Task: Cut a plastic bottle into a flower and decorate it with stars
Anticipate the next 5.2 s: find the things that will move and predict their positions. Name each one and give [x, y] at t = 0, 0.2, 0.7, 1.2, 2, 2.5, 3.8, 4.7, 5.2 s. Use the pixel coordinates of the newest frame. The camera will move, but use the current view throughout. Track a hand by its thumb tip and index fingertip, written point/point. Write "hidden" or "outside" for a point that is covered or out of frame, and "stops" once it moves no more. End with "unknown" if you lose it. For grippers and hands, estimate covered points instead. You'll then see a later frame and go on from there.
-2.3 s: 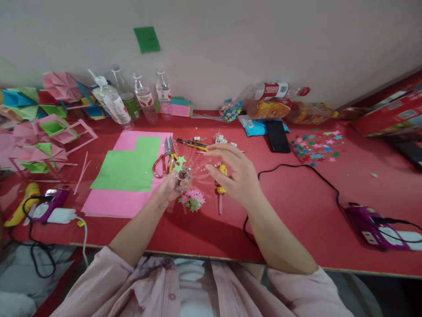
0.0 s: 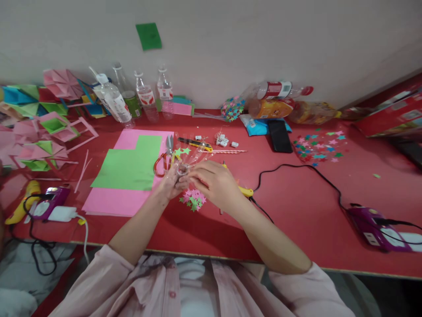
right hand: [192, 177]/[188, 180] [190, 177]/[188, 179] [193, 176]/[190, 179] [197, 173]/[194, 165] [196, 178]/[189, 179] [196, 177]/[189, 173] [218, 166]/[211, 168] [203, 172]/[201, 171] [205, 171]/[196, 168]

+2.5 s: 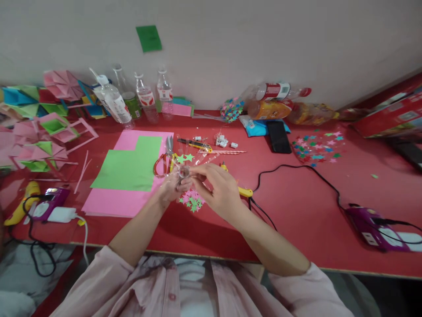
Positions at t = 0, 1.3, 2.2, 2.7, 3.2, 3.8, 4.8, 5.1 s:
right hand: [195, 177]/[188, 174] [218, 167]/[211, 169] [202, 173]/[200, 171] [204, 172]/[195, 169] [205, 175]/[195, 174] [205, 176]/[197, 176] [203, 176]/[196, 175] [206, 176]/[200, 174]

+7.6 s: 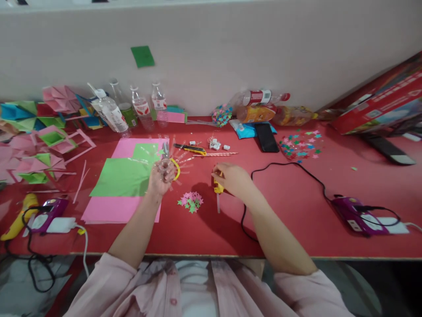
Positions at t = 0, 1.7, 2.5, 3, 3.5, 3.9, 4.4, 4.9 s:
clear plastic bottle flower with green stars: [165, 165] [157, 166] stops
scissors with red and yellow handles: [167, 158] [176, 158] [192, 174] [189, 176] stops
left hand: [164, 159]/[165, 165] [149, 153]/[158, 161] [154, 157]/[157, 160] [147, 154]/[154, 162] [152, 157]/[156, 162] stops
right hand: [214, 172]/[215, 175] [178, 156]/[178, 153] [199, 183]/[202, 201] [189, 189]/[205, 196] stops

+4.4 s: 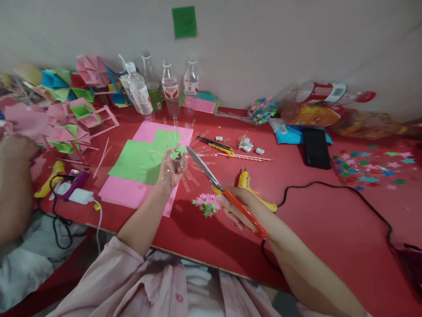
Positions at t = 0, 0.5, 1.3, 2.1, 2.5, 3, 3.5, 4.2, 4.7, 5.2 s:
scissors with red and yellow handles: [222, 189] [222, 189] [232, 192] [224, 188] [224, 188] [224, 188] [231, 186] [226, 187] stops
left hand: [174, 146]/[178, 155] [175, 149]/[180, 154] [172, 148]/[174, 149] [174, 149]/[172, 150] [176, 151]/[173, 152] [176, 150]/[173, 152] [172, 147]/[174, 146] [170, 148]/[170, 148] [173, 152]/[172, 153] [173, 149]/[174, 149]
right hand: [209, 200]/[229, 207] [209, 200]/[227, 207] [227, 197]/[235, 214] [214, 195]/[231, 209] [215, 195]/[228, 207] [212, 194]/[227, 207] [225, 195]/[232, 207] [216, 193]/[231, 207] stops

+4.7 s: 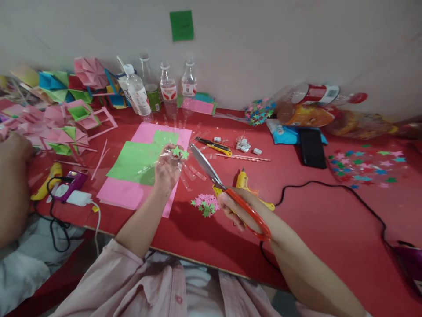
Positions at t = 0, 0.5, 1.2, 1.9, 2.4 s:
scissors with red and yellow handles: [224, 188] [225, 188] [227, 185] [219, 202] [219, 202]
left hand: [172, 152]/[170, 153] [171, 150]/[172, 149] [172, 146]/[174, 147] [173, 145]/[177, 150] [176, 145]/[179, 150]
right hand: [214, 192]/[227, 208] [215, 193]/[229, 206] [222, 193]/[230, 207] [210, 214]/[230, 217] [212, 214]/[229, 217]

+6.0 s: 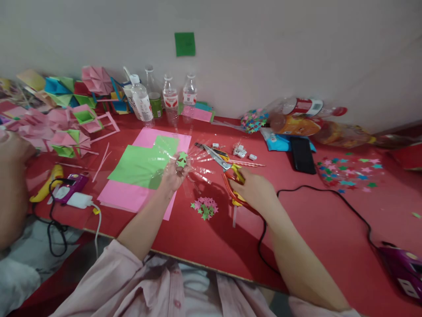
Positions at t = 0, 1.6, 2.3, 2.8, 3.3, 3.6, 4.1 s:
clear plastic bottle flower with green stars: [181, 165] [192, 168] [194, 177] [195, 180] stops
scissors with red and yellow handles: [228, 169] [208, 167] stops
left hand: [181, 151]/[182, 154] [192, 162]/[196, 166] [176, 153]/[183, 162] [184, 166]/[182, 162] [181, 182]/[184, 183] [213, 237]/[217, 237] [211, 224]/[209, 224]
right hand: [230, 179]/[235, 178] [211, 166]/[214, 159] [208, 179]/[205, 180] [207, 178]/[209, 175] [220, 205]/[218, 206] [214, 207]/[212, 203] [216, 204]/[215, 206]

